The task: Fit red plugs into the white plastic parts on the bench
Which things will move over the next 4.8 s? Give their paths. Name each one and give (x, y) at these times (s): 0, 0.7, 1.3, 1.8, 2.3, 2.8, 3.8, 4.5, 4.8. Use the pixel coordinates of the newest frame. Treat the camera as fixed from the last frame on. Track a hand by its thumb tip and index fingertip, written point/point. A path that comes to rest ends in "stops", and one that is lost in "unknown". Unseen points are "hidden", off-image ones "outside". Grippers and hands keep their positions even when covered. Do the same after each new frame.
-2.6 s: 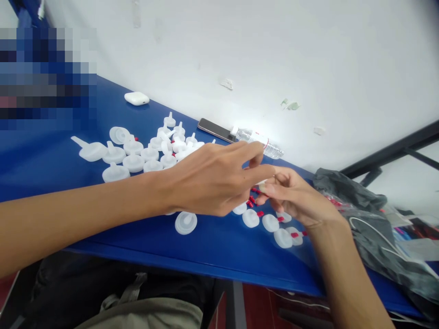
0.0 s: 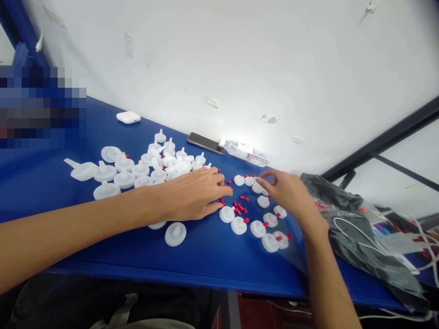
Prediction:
white plastic spout cap: (227, 214) (227, 214) (227, 214) (222, 210) stops
left hand: (220, 204)/(227, 199) (220, 221)/(230, 210) (219, 219)/(225, 210) (218, 214)/(220, 204) (219, 210)/(220, 202) (220, 210)/(220, 202) (217, 209)/(217, 203) (218, 210)/(219, 202) (218, 213)/(223, 202)
right hand: (258, 180)/(258, 182) (242, 190)/(243, 187) (236, 190)/(236, 185) (241, 198)/(241, 196) (244, 188)/(241, 191) (240, 186)/(236, 190) (237, 192)/(235, 196) (239, 196)/(235, 195) (242, 195)/(238, 195)

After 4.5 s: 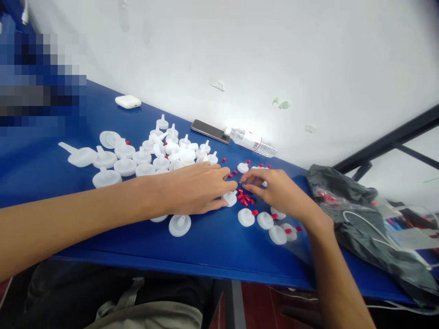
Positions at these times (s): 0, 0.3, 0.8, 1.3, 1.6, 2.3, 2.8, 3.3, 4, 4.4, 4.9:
right hand: (245, 186)/(241, 186) (248, 185)/(244, 185) (250, 180)/(243, 183) (253, 187)/(249, 188) (252, 187)/(251, 189) (251, 187)/(247, 188) (251, 188)/(245, 190) stops

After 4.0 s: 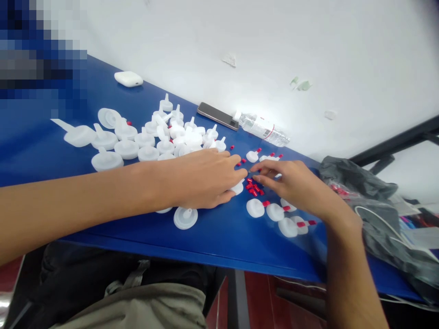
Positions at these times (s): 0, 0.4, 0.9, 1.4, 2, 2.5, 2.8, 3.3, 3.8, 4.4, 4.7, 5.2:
white plastic spout cap: (237, 187) (237, 188) (237, 188) (237, 188) (236, 188) (237, 188) (236, 186) (236, 181) (245, 169) (253, 159) (254, 157) (251, 152)
left hand: (232, 191)/(229, 182) (232, 191)/(228, 182) (231, 191)/(228, 182) (231, 191)/(228, 183) (231, 191)/(227, 184) (232, 192)/(228, 182) (233, 190)/(226, 181) (235, 189)/(224, 180) (245, 178)/(235, 166) (244, 166)/(239, 161) (242, 163)/(239, 161) (245, 160)/(240, 152)
right hand: (258, 177)/(250, 175) (258, 177)/(252, 178) (258, 176)/(252, 177) (257, 178)/(251, 178) (256, 179)/(252, 179) (253, 172)/(249, 182) (244, 181)/(244, 185) (235, 187)/(238, 182) (246, 168)/(247, 167) (255, 165)/(263, 174) (256, 163)/(262, 179) (282, 144)/(273, 168)

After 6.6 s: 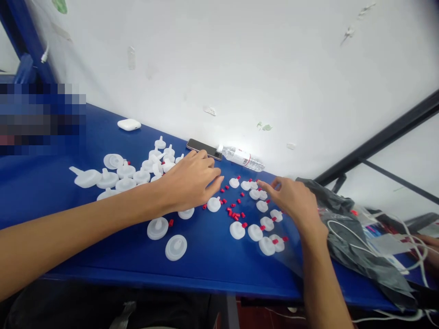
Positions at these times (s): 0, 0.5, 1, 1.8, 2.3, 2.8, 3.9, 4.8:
white plastic spout cap: (262, 206) (248, 187) (237, 189) (219, 147) (212, 178) (213, 184) stops
left hand: (222, 176)/(213, 182) (236, 195)/(232, 178) (234, 199)/(233, 191) (225, 164)/(210, 174) (217, 185)/(219, 180) (215, 191)/(211, 181) (214, 187)/(222, 179) (217, 188)/(225, 180)
right hand: (260, 184)/(270, 194) (252, 171)/(266, 193) (246, 176)/(255, 200) (269, 167)/(268, 189) (256, 174)/(261, 189) (270, 231)/(279, 254) (267, 232)/(278, 257) (270, 233)/(281, 258)

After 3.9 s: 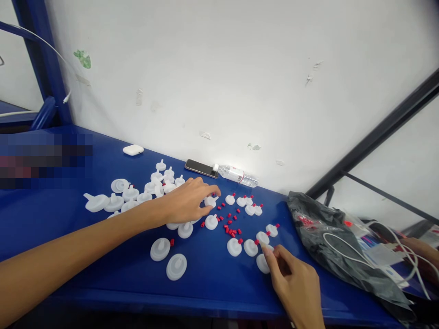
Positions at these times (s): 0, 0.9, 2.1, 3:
right hand: (262, 247)/(276, 272) (266, 248)/(279, 274) (265, 224)/(260, 220) (245, 226)/(241, 230)

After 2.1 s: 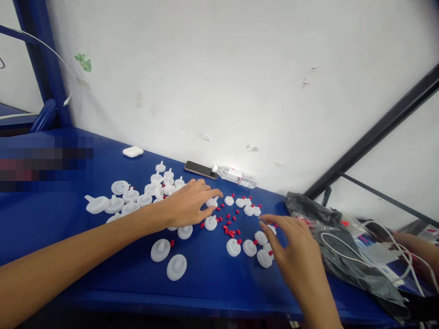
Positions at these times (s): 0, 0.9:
right hand: (263, 225)/(259, 221) (245, 227)/(240, 231)

